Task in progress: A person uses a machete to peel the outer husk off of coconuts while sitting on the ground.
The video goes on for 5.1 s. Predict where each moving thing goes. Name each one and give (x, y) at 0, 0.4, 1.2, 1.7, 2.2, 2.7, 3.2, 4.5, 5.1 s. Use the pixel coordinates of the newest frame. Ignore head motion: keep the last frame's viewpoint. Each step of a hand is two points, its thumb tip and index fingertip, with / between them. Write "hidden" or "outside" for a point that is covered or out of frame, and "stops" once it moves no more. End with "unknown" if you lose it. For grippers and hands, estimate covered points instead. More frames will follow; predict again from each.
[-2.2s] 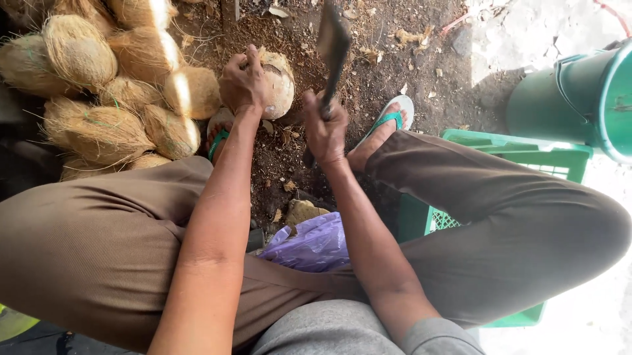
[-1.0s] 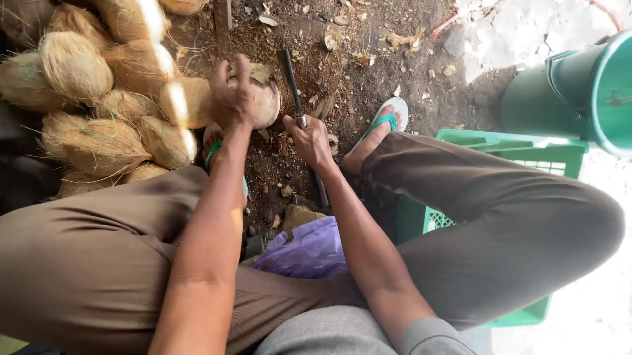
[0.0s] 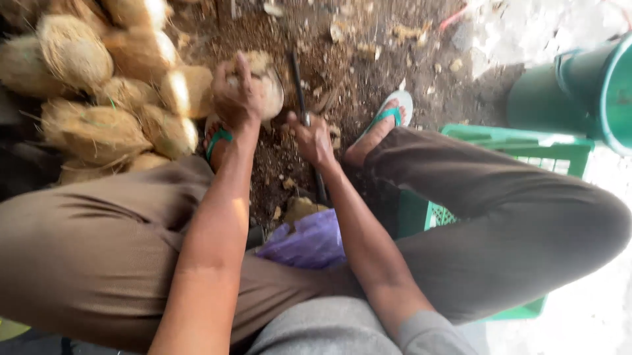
dark-bladed machete: (298, 87) (293, 91) (289, 95) (288, 94) (333, 75) (296, 89) (302, 87) (306, 83) (319, 64)
left hand: (239, 60)/(242, 69) (241, 62)/(244, 73) (241, 57)/(229, 70) (243, 60)/(239, 65) (257, 60)/(250, 69) (247, 58)/(242, 76) (246, 60)/(242, 70) (236, 62)/(232, 76) (244, 57)/(255, 74)
right hand: (291, 115)/(301, 137) (287, 125)/(293, 141) (284, 127)/(291, 144) (286, 128)/(291, 141) (319, 103)/(313, 112) (290, 120)/(300, 139) (295, 118)/(300, 135) (296, 114)/(303, 130) (309, 97)/(314, 112)

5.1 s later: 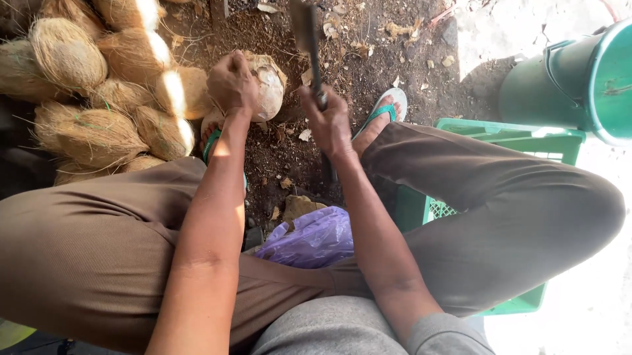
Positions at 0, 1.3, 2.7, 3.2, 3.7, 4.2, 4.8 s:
dark-bladed machete: (312, 57) (297, 73) (285, 72) (306, 73) (310, 74) (316, 51) (296, 72)
right hand: (302, 91)/(308, 106) (291, 102)/(292, 118) (282, 106)/(291, 124) (295, 105)/(297, 117) (314, 118)/(308, 113) (313, 85)/(310, 93) (293, 106)/(300, 123)

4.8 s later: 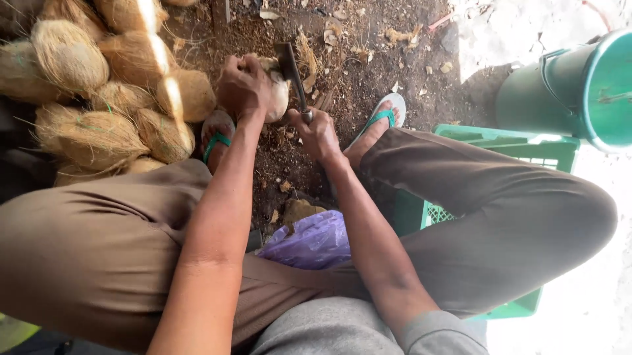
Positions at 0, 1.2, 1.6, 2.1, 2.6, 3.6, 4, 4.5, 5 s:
dark-bladed machete: (296, 81) (309, 84) (296, 76) (293, 79) (308, 65) (310, 81) (295, 76) (284, 87) (306, 61)
left hand: (246, 56)/(248, 73) (235, 57)/(242, 83) (240, 56)/(244, 80) (245, 55)/(243, 77) (245, 53)/(246, 69) (289, 99)/(242, 59) (251, 57)/(241, 81) (261, 52)/(251, 73) (262, 64)/(248, 64)
right hand: (293, 114)/(300, 130) (302, 113)/(306, 127) (292, 107)/(300, 127) (287, 111)/(295, 129) (296, 94)/(303, 114) (298, 110)/(303, 118) (292, 107)/(295, 117) (286, 113)/(292, 130) (293, 98)/(297, 116)

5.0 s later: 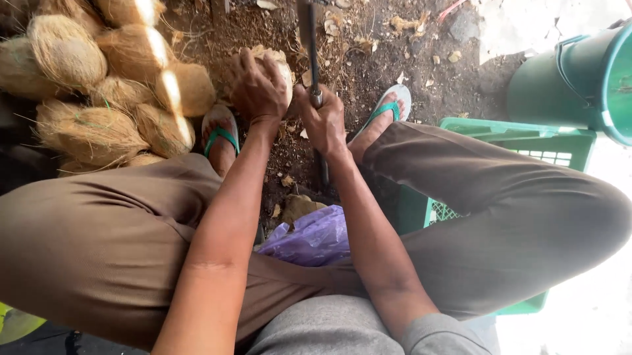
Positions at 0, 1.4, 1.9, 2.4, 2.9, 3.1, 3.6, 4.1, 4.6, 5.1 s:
dark-bladed machete: (311, 51) (291, 77) (299, 77) (292, 87) (308, 69) (293, 73) (298, 76) (295, 84) (299, 67) (294, 74)
left hand: (265, 53)/(251, 53) (243, 80)/(247, 52) (254, 64)/(235, 54) (250, 63)/(232, 50) (239, 56)/(220, 48) (252, 59)/(233, 50) (264, 61)/(244, 51) (262, 60)/(244, 51) (249, 52)/(238, 55) (255, 52)/(232, 50)
right hand: (298, 90)/(302, 109) (288, 114)/(298, 130) (292, 109)/(300, 122) (295, 124)/(303, 135) (303, 99)/(308, 112) (293, 101)/(299, 115) (291, 104)/(302, 122) (291, 115)/(299, 129) (296, 100)/(298, 115) (296, 105)/(302, 121)

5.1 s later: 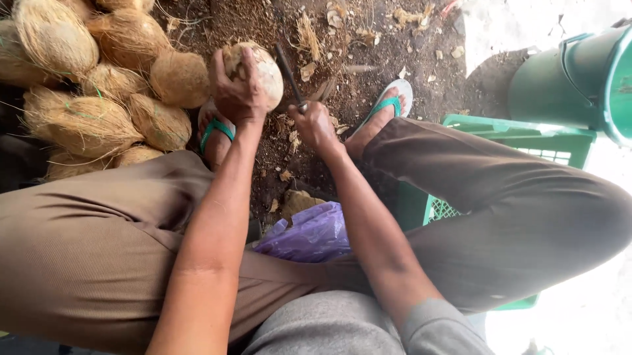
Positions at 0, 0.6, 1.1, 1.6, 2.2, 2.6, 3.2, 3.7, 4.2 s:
dark-bladed machete: (289, 78) (300, 72) (297, 56) (304, 57) (309, 65) (285, 74) (300, 70) (286, 90) (337, 48)
left hand: (250, 56)/(226, 53) (237, 56)/(233, 59) (236, 53)/(237, 63) (240, 53)/(234, 62) (230, 51)/(235, 65) (247, 53)/(232, 58) (247, 56)/(232, 56) (214, 56)/(215, 83) (239, 56)/(237, 69)
right hand: (291, 109)/(297, 125) (291, 103)/(299, 120) (287, 95)/(294, 115) (291, 99)/(302, 118) (302, 99)/(309, 113) (287, 107)/(296, 123) (292, 103)/(300, 120) (289, 122)/(299, 134) (321, 82)/(330, 99)

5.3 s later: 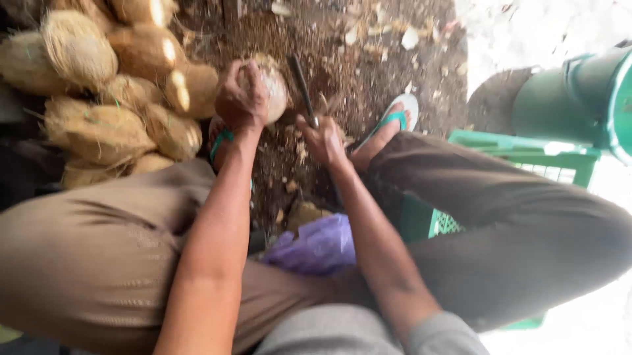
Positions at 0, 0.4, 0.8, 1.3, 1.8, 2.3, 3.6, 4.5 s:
dark-bladed machete: (303, 91) (300, 89) (329, 59) (321, 73) (309, 66) (314, 79) (297, 91) (298, 100)
left hand: (253, 64)/(251, 73) (254, 64)/(252, 74) (254, 65)/(254, 71) (254, 68)/(252, 74) (253, 66)/(250, 73) (283, 75)/(249, 52) (259, 75)/(245, 63) (269, 71)/(239, 67)
right hand: (300, 116)/(307, 133) (291, 117)/(302, 134) (304, 98)/(310, 115) (299, 107)/(306, 127) (294, 110)/(298, 127) (304, 112)/(306, 128) (291, 123)/(298, 137) (303, 133)/(307, 143)

